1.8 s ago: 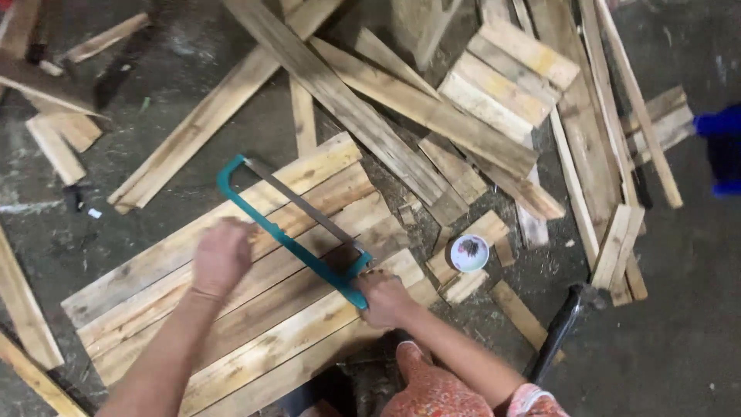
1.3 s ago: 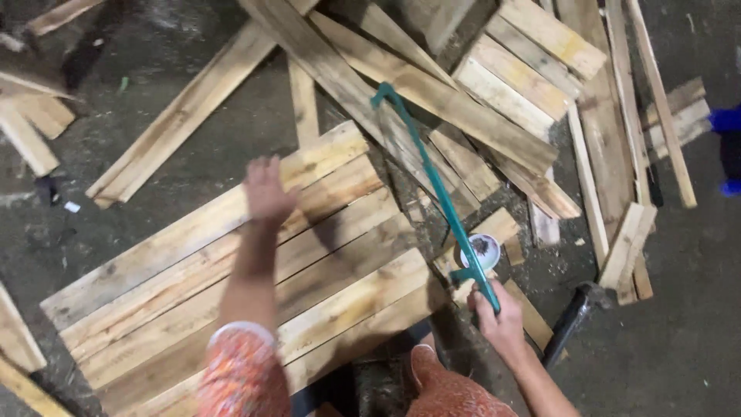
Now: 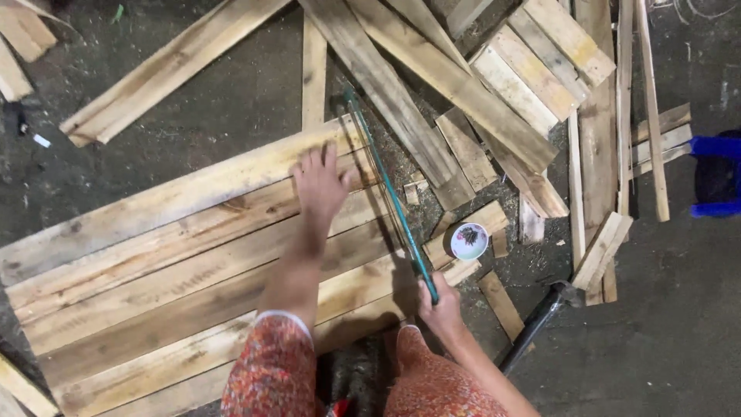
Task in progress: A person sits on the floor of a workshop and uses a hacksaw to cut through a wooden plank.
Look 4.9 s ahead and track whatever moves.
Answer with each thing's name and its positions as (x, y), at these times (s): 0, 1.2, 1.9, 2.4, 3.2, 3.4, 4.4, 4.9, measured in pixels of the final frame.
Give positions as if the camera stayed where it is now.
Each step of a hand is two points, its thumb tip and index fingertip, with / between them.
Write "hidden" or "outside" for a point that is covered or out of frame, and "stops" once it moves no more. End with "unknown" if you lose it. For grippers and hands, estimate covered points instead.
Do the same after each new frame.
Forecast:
teal hacksaw: (391, 197) (419, 223) (400, 228) (418, 195) (417, 210) (414, 196) (405, 184) (422, 202)
large wooden plank panel: (214, 278) (228, 262) (239, 242) (226, 267) (247, 293) stops
left hand: (348, 173)/(330, 142) (379, 298)/(377, 250) (383, 308)/(369, 255) (363, 207)/(339, 177) (368, 179)/(348, 156) (370, 180)/(349, 157) (371, 180)/(351, 157) (361, 172)/(344, 149)
right hand: (418, 279)/(420, 286) (451, 320)/(450, 334) (435, 312)/(434, 318) (452, 294)/(450, 307) (444, 295)/(444, 294) (441, 285)/(442, 290) (432, 269)/(437, 277) (460, 290)/(455, 307)

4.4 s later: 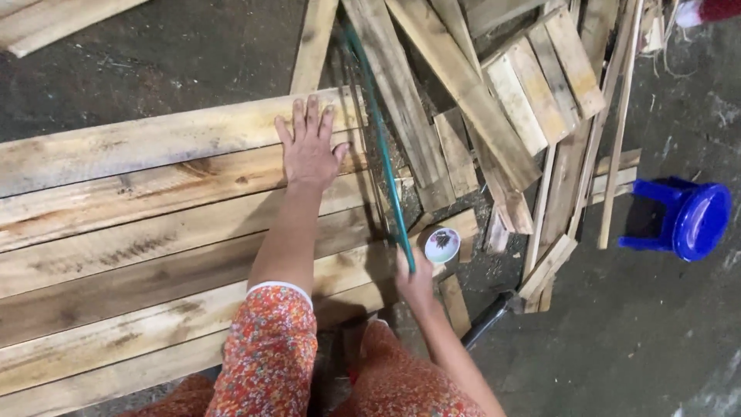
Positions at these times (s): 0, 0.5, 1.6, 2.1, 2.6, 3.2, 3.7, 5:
teal hacksaw: (383, 156) (403, 180) (399, 164) (391, 168) (397, 181) (387, 162) (379, 154) (387, 163)
large wooden plank panel: (174, 249) (169, 251) (183, 242) (182, 240) (197, 238) (191, 235) (171, 241) (175, 250)
left hand: (347, 144)/(328, 110) (338, 131)/(321, 98) (333, 124)/(314, 88) (334, 122)/(313, 90) (339, 133)/(317, 87) (340, 146)/(317, 84) (340, 146)/(317, 86) (341, 153)/(326, 94)
right hand: (397, 251)/(398, 259) (428, 276)/(418, 292) (420, 260)/(417, 270) (412, 262)/(409, 268) (415, 257)/(412, 265) (407, 247)/(404, 254) (403, 256)/(395, 256) (404, 264)/(404, 269)

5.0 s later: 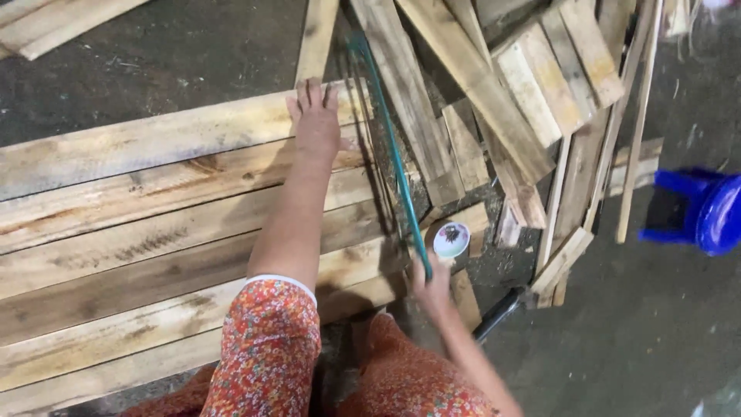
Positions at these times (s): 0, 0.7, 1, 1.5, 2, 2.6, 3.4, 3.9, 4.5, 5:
teal hacksaw: (395, 156) (400, 176) (392, 149) (398, 165) (390, 134) (401, 166) (393, 160) (397, 177) (504, 192) (463, 191)
large wooden plank panel: (185, 249) (184, 244) (186, 253) (170, 240) (167, 242) (172, 242) (171, 241) (169, 242) (163, 247) (170, 245)
left hand: (348, 147)/(331, 88) (351, 146)/(333, 86) (349, 145)/(332, 89) (341, 179)/(338, 109) (343, 177)/(338, 107) (343, 177)/(341, 107) (338, 178)/(336, 107) (340, 179)/(338, 107) (338, 130)/(334, 101) (354, 105)/(354, 76)
right hand: (414, 259)/(413, 265) (416, 274)/(414, 285) (405, 256)/(412, 247) (411, 261)/(410, 266) (409, 234)/(409, 239) (413, 260)/(416, 251) (408, 265)/(406, 266) (414, 279)/(410, 280) (495, 309)/(487, 309) (486, 304)/(474, 295)

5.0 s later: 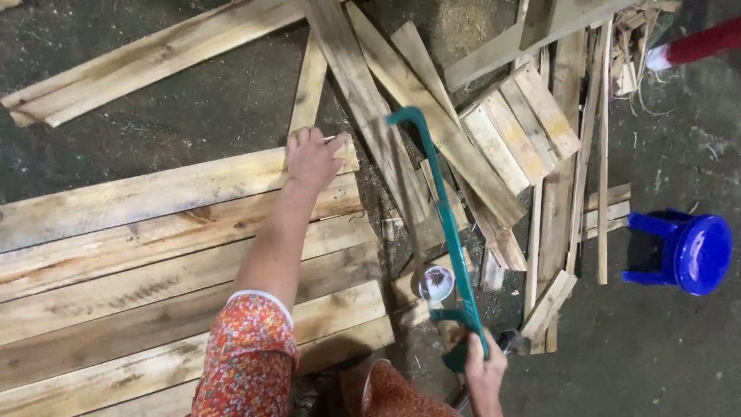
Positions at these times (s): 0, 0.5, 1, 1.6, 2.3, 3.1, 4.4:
teal hacksaw: (446, 232) (404, 194) (531, 212) (532, 246) (531, 233) stops
large wooden plank panel: (174, 290) (166, 292) (220, 261) (186, 294) (266, 294) (246, 290) (214, 260)
small wooden slat panel: (520, 127) (520, 127) (520, 127) (520, 127) (516, 120) (504, 99) (548, 114)
left hand: (342, 159)/(341, 135) (346, 183)/(325, 123) (338, 183)/(328, 148) (278, 194)/(261, 152) (272, 223)/(250, 181) (224, 241)/(210, 199) (254, 193)/(241, 156)
right hand: (473, 340)/(462, 332) (431, 293)/(433, 268) (559, 303)/(566, 290) (524, 231)/(542, 220) (504, 143)/(500, 156) (502, 109)/(526, 96) (541, 201)/(549, 190)

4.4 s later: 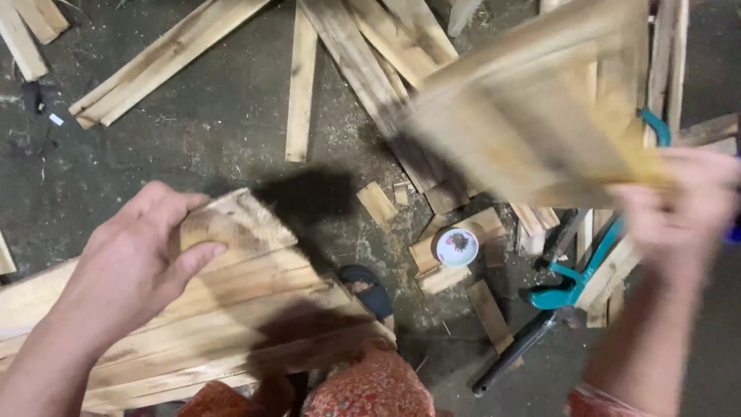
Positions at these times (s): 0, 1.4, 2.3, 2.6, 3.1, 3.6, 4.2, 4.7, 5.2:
teal hacksaw: (616, 226) (680, 211) (474, 204) (414, 198) (420, 204) (432, 200) (411, 156) (405, 135) (393, 138)
large wooden plank panel: (174, 319) (204, 313) (228, 317) (227, 310) (235, 307) (240, 306) (242, 302) (237, 304) (234, 310)
left hand: (212, 244)/(201, 207) (330, 209)/(312, 188) (345, 203)/(318, 170) (352, 205)/(326, 170) (353, 204)/(328, 165) (355, 203)/(331, 166) (360, 202)/(338, 167) (354, 199)/(334, 166) (351, 196)/(325, 161)
right hand: (629, 187)/(640, 172) (610, 280)/(626, 290) (476, 369)/(468, 361) (415, 342)/(412, 332) (421, 350)/(416, 342) (431, 348)/(425, 344) (406, 294)/(409, 304) (406, 269)/(409, 281) (399, 277)/(399, 276)

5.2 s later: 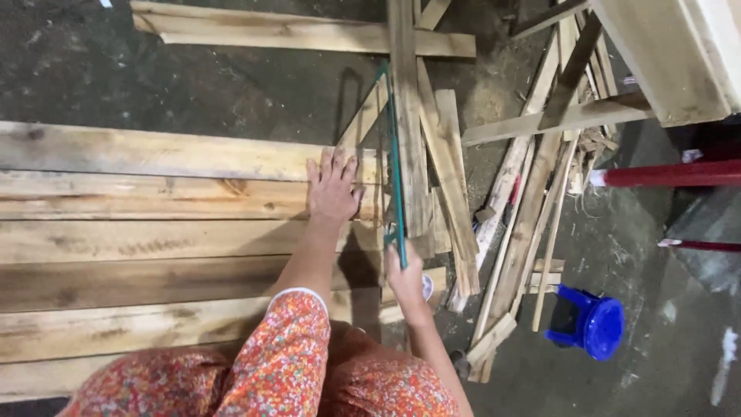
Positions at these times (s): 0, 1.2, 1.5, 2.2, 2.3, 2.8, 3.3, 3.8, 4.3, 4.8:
teal hacksaw: (396, 166) (391, 215) (384, 194) (378, 176) (379, 158) (379, 156) (391, 207) (393, 143) (390, 148) (381, 156)
large wooden plank panel: (168, 257) (161, 261) (159, 257) (158, 246) (174, 242) (213, 244) (216, 235) (209, 240) (211, 235) (207, 231)
left hand: (361, 188)/(351, 156) (349, 186)/(336, 154) (343, 184)/(329, 153) (339, 195)/(325, 159) (342, 210)/(324, 162) (328, 218)/(315, 157) (328, 209)/(308, 147) (318, 214)/(307, 144) (318, 216)/(312, 147) (318, 221)/(313, 151)
right hand: (391, 250)/(388, 250) (395, 299)/(395, 304) (388, 272)/(388, 282) (382, 252)/(379, 254) (374, 233)/(375, 236) (367, 236)/(368, 236) (400, 282)/(399, 288) (383, 216)/(392, 190) (377, 219)/(388, 194) (372, 234)/(378, 203)

